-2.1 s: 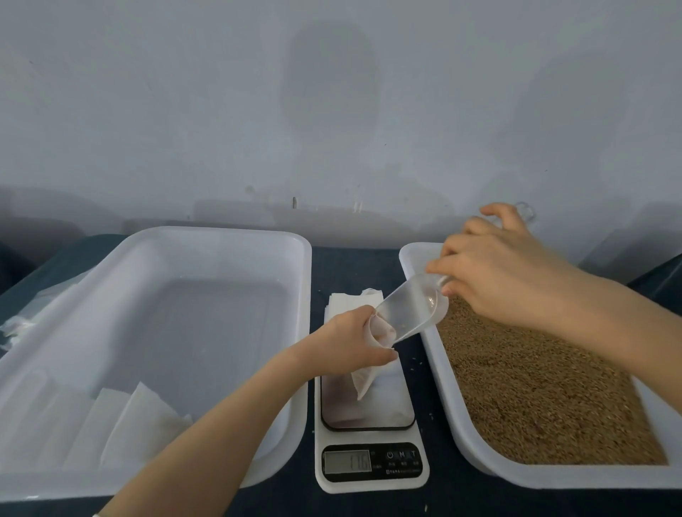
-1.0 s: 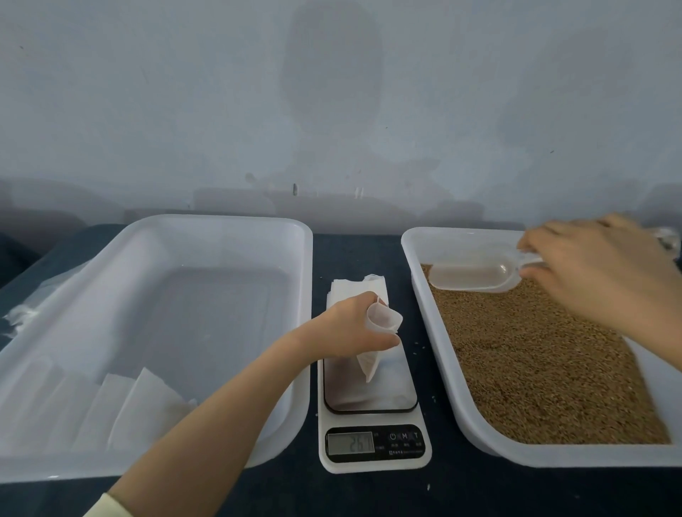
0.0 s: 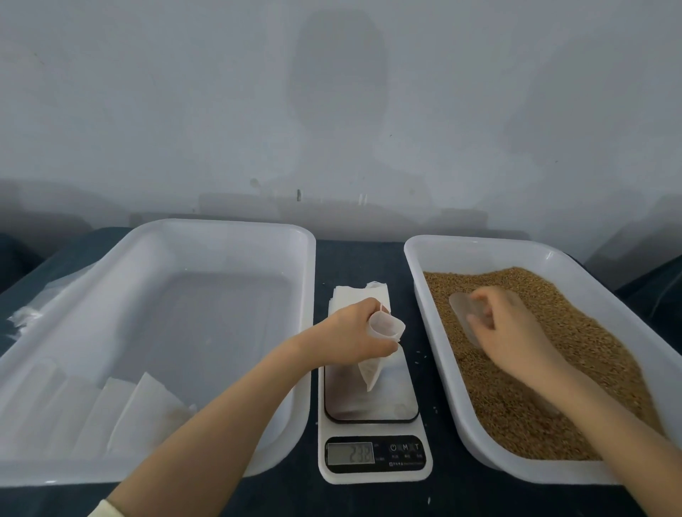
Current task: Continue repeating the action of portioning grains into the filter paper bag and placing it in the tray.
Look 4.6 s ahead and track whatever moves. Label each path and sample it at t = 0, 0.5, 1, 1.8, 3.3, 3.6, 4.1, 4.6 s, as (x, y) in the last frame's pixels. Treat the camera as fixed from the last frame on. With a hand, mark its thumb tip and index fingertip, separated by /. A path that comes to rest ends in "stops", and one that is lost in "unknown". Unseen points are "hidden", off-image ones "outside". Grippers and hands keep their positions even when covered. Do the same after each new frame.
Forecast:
clear plastic scoop: (469, 318) (497, 338) stops
white filter paper bag: (376, 352) (378, 350) (388, 325) (381, 340) (381, 347) (381, 342) (340, 352) (178, 429)
left hand: (396, 339)/(389, 321) (373, 326)/(383, 318) (363, 298)/(356, 308) (357, 331)/(360, 318) (373, 332)/(360, 332) (364, 323)/(361, 326) (315, 323)/(306, 346) (167, 399)/(166, 401)
right hand: (465, 318)/(470, 293) (387, 333)/(387, 330) (412, 305)/(410, 281) (405, 329)/(399, 304) (390, 330)/(391, 330) (389, 335)/(386, 326) (397, 320)/(389, 327) (402, 323)/(390, 327)

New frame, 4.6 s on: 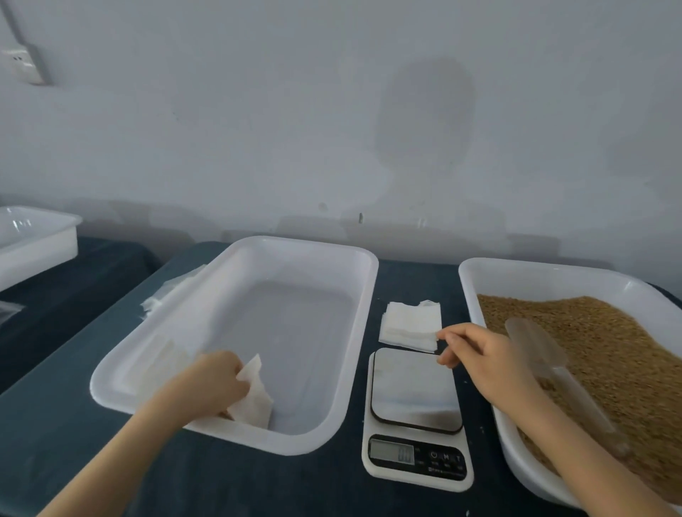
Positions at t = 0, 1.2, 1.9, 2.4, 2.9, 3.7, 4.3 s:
white filter paper bag: (252, 397) (265, 361) stops
white filter paper bag: (411, 324) (411, 324) (435, 316) (427, 345) (440, 334) (443, 320) (423, 335)
left hand: (243, 376)/(242, 379) (419, 314)/(417, 298) (409, 314)/(413, 307) (423, 333)/(420, 339) (444, 324)/(451, 326) (440, 337)/(430, 338) (435, 349)/(432, 342)
right hand: (446, 335)/(434, 338) (449, 331)/(437, 333) (446, 333)/(434, 337) (469, 315)/(466, 304) (459, 316)/(454, 309) (443, 327)/(448, 320) (424, 338)/(421, 325)

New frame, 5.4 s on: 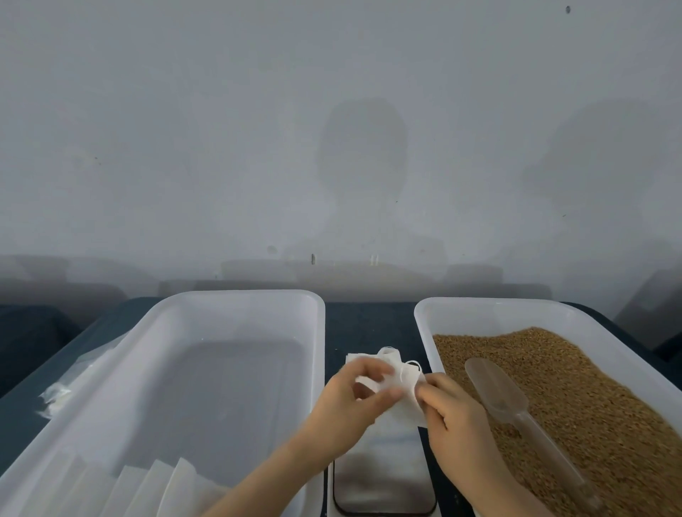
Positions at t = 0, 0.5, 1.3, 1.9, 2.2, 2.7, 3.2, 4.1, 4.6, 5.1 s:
clear plastic scoop: (517, 413) (517, 413) (517, 413) (508, 406) (514, 406) (547, 379) (499, 382) (503, 388) (521, 379) (483, 403)
white filter paper bag: (396, 390) (392, 398) (398, 423) (407, 431) (407, 433) (404, 434) (403, 435) (400, 431) stops
left hand: (400, 386)/(397, 372) (370, 363)/(375, 380) (422, 442)/(413, 396) (421, 444)/(412, 397) (425, 447)/(412, 400) (431, 461)/(417, 411) (428, 464)/(414, 412) (423, 457)/(413, 403) (424, 455)/(408, 393) (424, 447)/(410, 392)
right hand: (420, 407)/(417, 413) (410, 399)/(404, 401) (408, 397)/(404, 406) (511, 422)/(532, 441) (528, 425)/(554, 421) (551, 409)/(565, 377) (489, 399)/(506, 396) (538, 415)/(529, 408) (564, 405)/(542, 380) (531, 411)/(504, 389)

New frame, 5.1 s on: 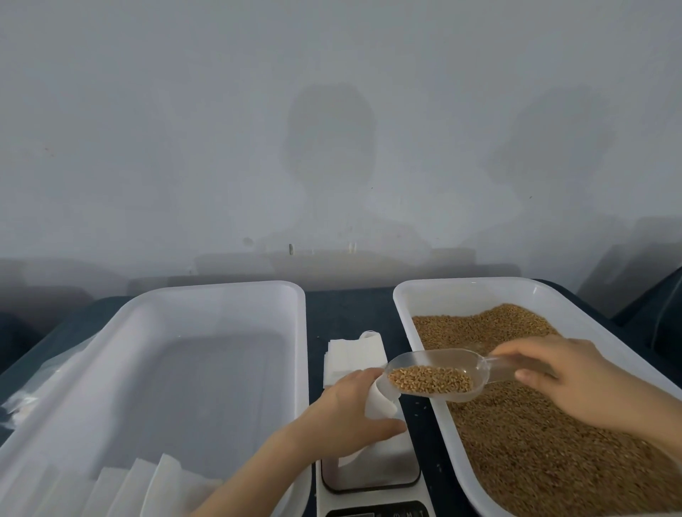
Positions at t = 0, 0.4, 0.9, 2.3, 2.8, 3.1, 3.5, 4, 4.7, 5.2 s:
clear plastic scoop: (460, 374) (451, 382) (441, 382) (436, 369) (435, 372) (441, 385) (486, 347) (481, 379) (497, 395) (497, 395)
white filter paper bag: (380, 405) (375, 410) (361, 451) (362, 452) (362, 451) (362, 446) (372, 421) (370, 423) (375, 422) (380, 409)
left hand: (407, 421)/(392, 371) (409, 423)/(393, 379) (411, 427)/(392, 391) (414, 420)/(397, 384) (412, 416)/(393, 382) (407, 410)/(391, 384) (404, 404)/(385, 381) (403, 405)/(384, 381) (391, 418)/(381, 381) (361, 388)/(352, 390)
right hand: (504, 379)/(480, 360) (493, 373)/(472, 366) (480, 358)/(460, 358) (474, 330)/(451, 333) (475, 338)/(454, 339) (484, 379)/(459, 371) (521, 378)/(504, 364) (499, 388)/(501, 373) (378, 393)/(378, 395) (394, 384)/(383, 364)

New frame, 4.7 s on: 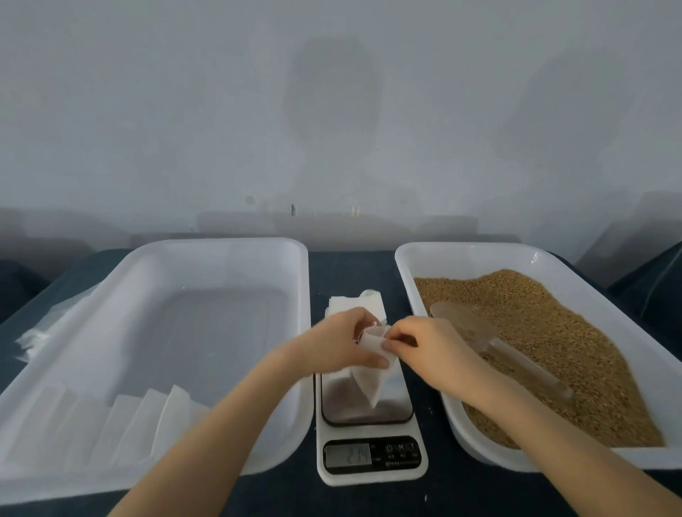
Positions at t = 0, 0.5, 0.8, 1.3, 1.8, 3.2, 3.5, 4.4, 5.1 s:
clear plastic scoop: (488, 341) (488, 341) (488, 341) (488, 341) (488, 341) (471, 326) (488, 318) (442, 300) (425, 299)
white filter paper bag: (374, 365) (380, 353) (374, 351) (374, 350) (375, 350) (375, 350) (375, 350) (370, 351) (370, 352)
left hand: (390, 362)/(382, 330) (362, 335)/(354, 336) (356, 337)/(349, 340) (359, 342)/(350, 339) (361, 342)/(352, 336) (359, 340)/(351, 340) (357, 338)/(353, 338) stops
right hand: (379, 339)/(378, 342) (394, 331)/(384, 313) (394, 333)/(384, 313) (402, 339)/(392, 312) (401, 337)/(392, 310) (488, 347)/(489, 343) (510, 340)/(512, 333) (479, 286)/(458, 269) (457, 270)/(436, 257)

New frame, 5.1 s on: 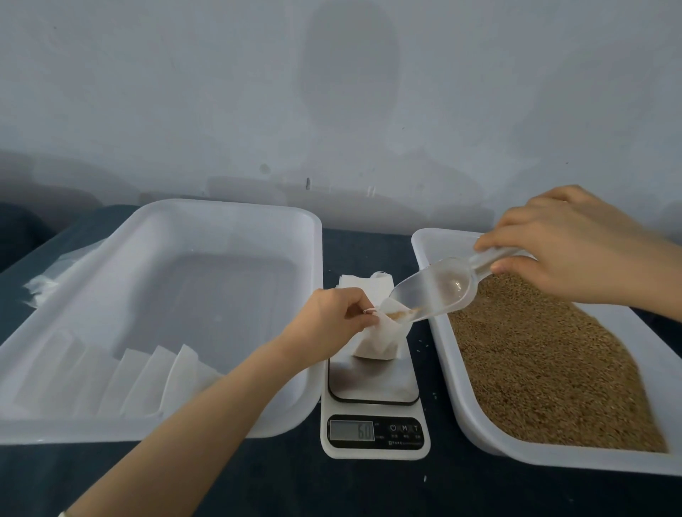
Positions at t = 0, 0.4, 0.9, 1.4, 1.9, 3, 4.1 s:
clear plastic scoop: (453, 284) (472, 279) (494, 329) (511, 335) stops
left hand: (375, 316)/(371, 321) (372, 315)/(369, 320) (370, 313)/(364, 316) (369, 316)/(365, 318) (376, 333)/(369, 328) (371, 329)/(368, 323) (373, 327)/(367, 321)
right hand: (488, 257)/(464, 243) (519, 280)/(504, 264) (509, 342)/(521, 353) (387, 334)/(389, 294) (386, 322)/(393, 320) (393, 322)/(390, 320) (394, 322)/(390, 322)

